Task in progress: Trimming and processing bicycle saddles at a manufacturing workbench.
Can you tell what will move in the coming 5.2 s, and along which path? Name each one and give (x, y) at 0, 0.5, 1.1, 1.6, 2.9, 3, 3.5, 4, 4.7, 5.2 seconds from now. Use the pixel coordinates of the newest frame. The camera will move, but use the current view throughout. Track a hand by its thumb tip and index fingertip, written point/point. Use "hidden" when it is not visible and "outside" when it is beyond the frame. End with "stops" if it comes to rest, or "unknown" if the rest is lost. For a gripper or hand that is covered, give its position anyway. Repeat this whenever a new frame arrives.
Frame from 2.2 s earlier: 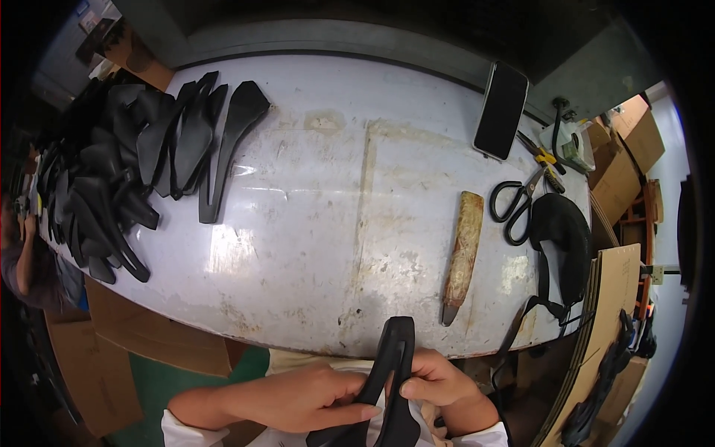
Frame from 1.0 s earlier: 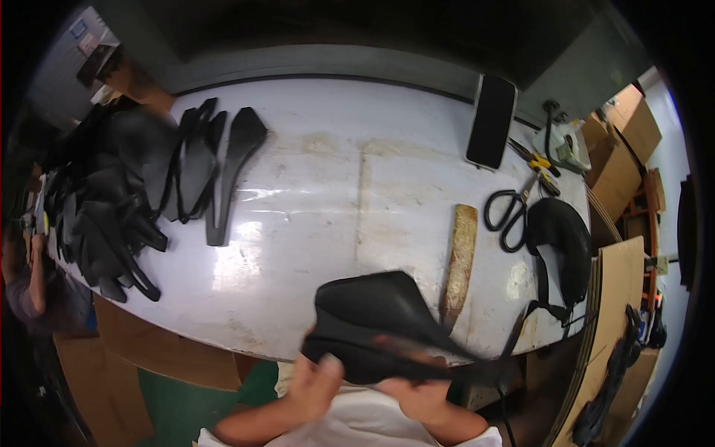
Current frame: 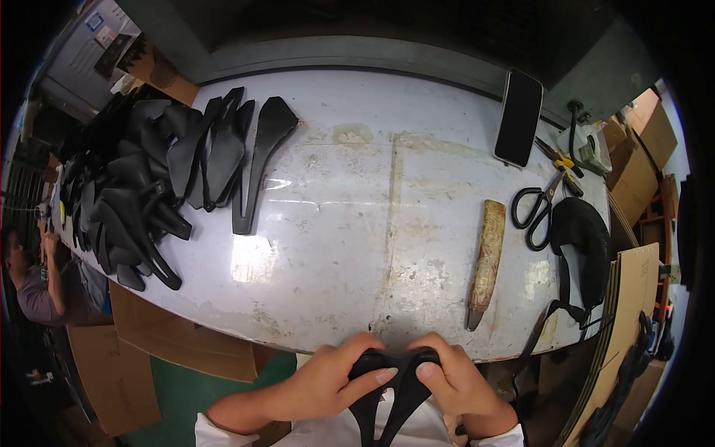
black bicycle saddle pad: (389, 402) (392, 387) (398, 390) (395, 391) (396, 390) (400, 392) (401, 381) (400, 383) (402, 382) (401, 388)
knife with tape-wrapped handle: (487, 264) (487, 264) (453, 303) (536, 362) hidden hidden hidden hidden hidden (480, 414)
left hand: (389, 376)/(381, 357) (413, 373)/(425, 329) (429, 368)/(426, 351) (426, 367)/(424, 353) (416, 371)/(424, 356) (419, 374)/(430, 359) (410, 371)/(421, 355) (400, 379)/(412, 360) (394, 377)/(410, 358) (395, 376)/(407, 363)
right hand: (415, 365)/(410, 347) (484, 306)/(495, 282) (464, 280)/(482, 264) (578, 365)/(537, 352) (407, 440)/(417, 429) (431, 445)/(438, 428) outside/(424, 433) (423, 446)/(419, 439) (440, 445)/(433, 432) (456, 436)/(442, 418)

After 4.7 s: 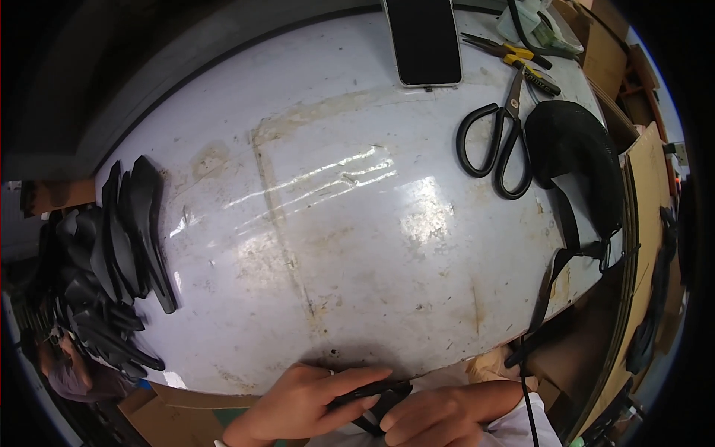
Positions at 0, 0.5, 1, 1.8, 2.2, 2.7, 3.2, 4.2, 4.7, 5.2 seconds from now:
black bicycle saddle pad: (378, 407) (380, 412) (326, 402) (351, 401) (349, 411) (334, 400) (336, 398) (342, 386) (334, 389) (337, 389)
knife with tape-wrapped handle: hidden (468, 438) (504, 407) outside outside outside outside outside (410, 425) (378, 443)
left hand: (369, 403)/(382, 378) (371, 401)/(381, 383) (241, 430)/(233, 399) (354, 438)/(340, 431) (352, 445)/(344, 432) outside/(333, 417) outside/(349, 416) (330, 440)/(339, 405) (314, 433)/(306, 400) (321, 432)/(307, 410)
right hand: outside outside/(428, 442) (472, 411)/(473, 370) outside outside outside outside outside outside outside

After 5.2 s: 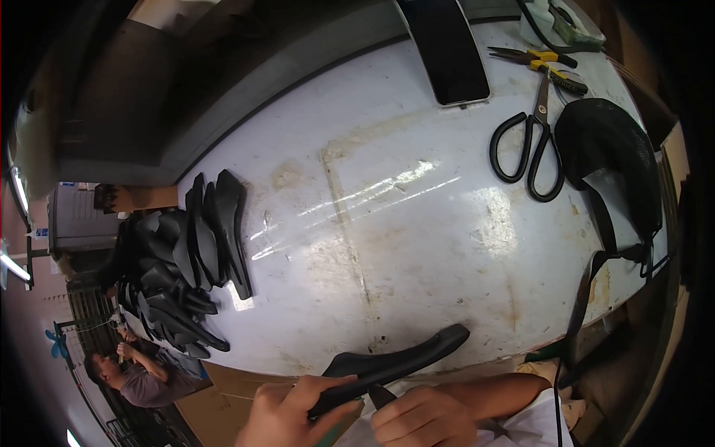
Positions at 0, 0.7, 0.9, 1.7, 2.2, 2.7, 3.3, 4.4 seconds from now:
black bicycle saddle pad: (378, 369) (379, 374) (374, 372) (379, 365) (363, 363) (366, 371) (340, 398) (349, 400)
knife with tape-wrapped handle: (402, 422) (375, 429) (430, 408) (452, 421) (465, 427) (530, 431) outside (440, 443)
left hand: (356, 407)/(347, 383) (354, 421)/(361, 388) (351, 411)/(346, 386) (383, 379)/(351, 376) (411, 364)/(382, 365) (430, 384)/(380, 390) (353, 425)/(304, 407) (346, 423)/(314, 411)
right hand: outside outside outside/(418, 441) outside/(379, 446) (429, 430)/(436, 418) (495, 438)/(522, 392) (401, 422)/(399, 390) (399, 420)/(413, 411)

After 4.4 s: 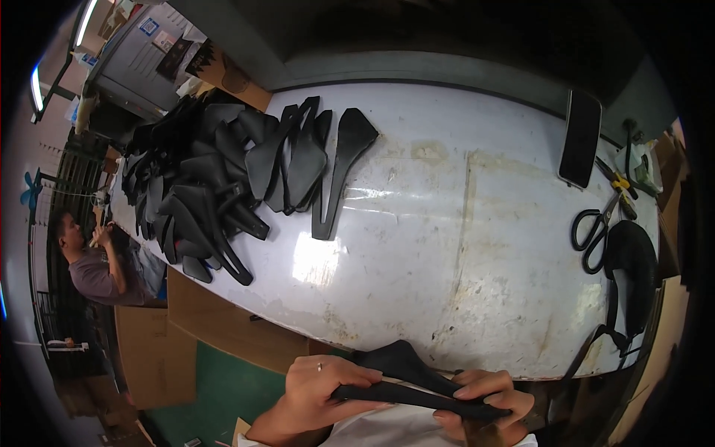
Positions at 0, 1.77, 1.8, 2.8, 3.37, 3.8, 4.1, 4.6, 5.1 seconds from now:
black bicycle saddle pad: (402, 380) (453, 393) (452, 393) (453, 397) (446, 396) (449, 399) (464, 398) (474, 399) (480, 405)
knife with tape-wrapped handle: (480, 432) (469, 419) (467, 418) hidden hidden (500, 424) (494, 423) (496, 419) (499, 415)
left hand: (384, 404)/(360, 385) (461, 385)/(465, 360) (459, 387)/(464, 362) (444, 392)/(455, 368) (438, 388)/(446, 366) (442, 374)/(436, 363) (469, 402)/(465, 383) (468, 411)/(454, 395) (461, 423)/(472, 402)
right hand: (442, 409)/(466, 399) outside outside outside/(482, 438) outside/(476, 433) outside outside (475, 437)/(490, 432) (481, 444)/(498, 439)

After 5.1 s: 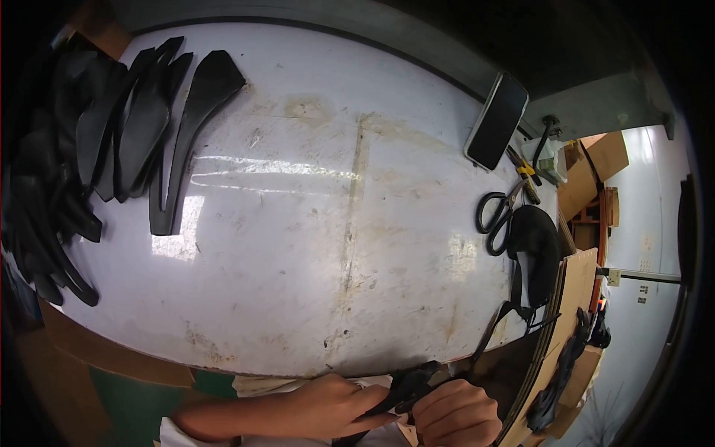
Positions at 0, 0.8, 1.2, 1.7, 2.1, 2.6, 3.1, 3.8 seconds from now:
knife with tape-wrapped handle: (436, 422) hidden hidden (430, 437) (421, 438) (412, 440) (419, 442) (476, 412)
left hand: (383, 421)/(386, 398) (389, 422)/(364, 411) (388, 419)/(364, 408) (386, 419)/(369, 404) (389, 422)/(366, 409) (388, 420)/(367, 411) (387, 418)/(379, 407) (398, 438)/(404, 396)
right hand: outside/(445, 445) outside outside outside outside outside outside (412, 429)/(439, 381)

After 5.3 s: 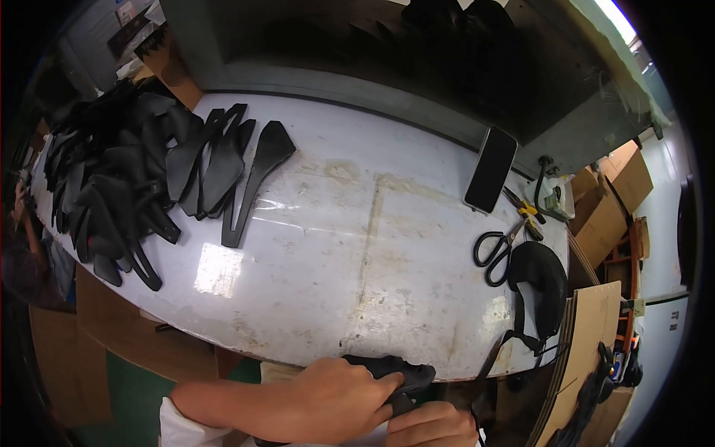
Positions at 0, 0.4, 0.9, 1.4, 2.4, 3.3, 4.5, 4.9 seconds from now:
black bicycle saddle pad: (385, 378) (383, 378) (380, 377) (363, 396) (409, 379) (435, 349) (355, 391) (354, 394)
knife with tape-wrapped handle: (416, 427) (417, 424) (409, 421) (414, 429) (460, 416) (442, 442) (380, 414) (404, 410)
left hand: (382, 409)/(397, 377) (390, 409)/(398, 378) (382, 407)/(397, 375) outside/(340, 411) (355, 424)/(378, 391) (401, 416)/(415, 361) (371, 394)/(379, 375) (368, 392)/(376, 380)
right hand: outside outside outside outside outside/(466, 445) outside outside outside/(392, 436)

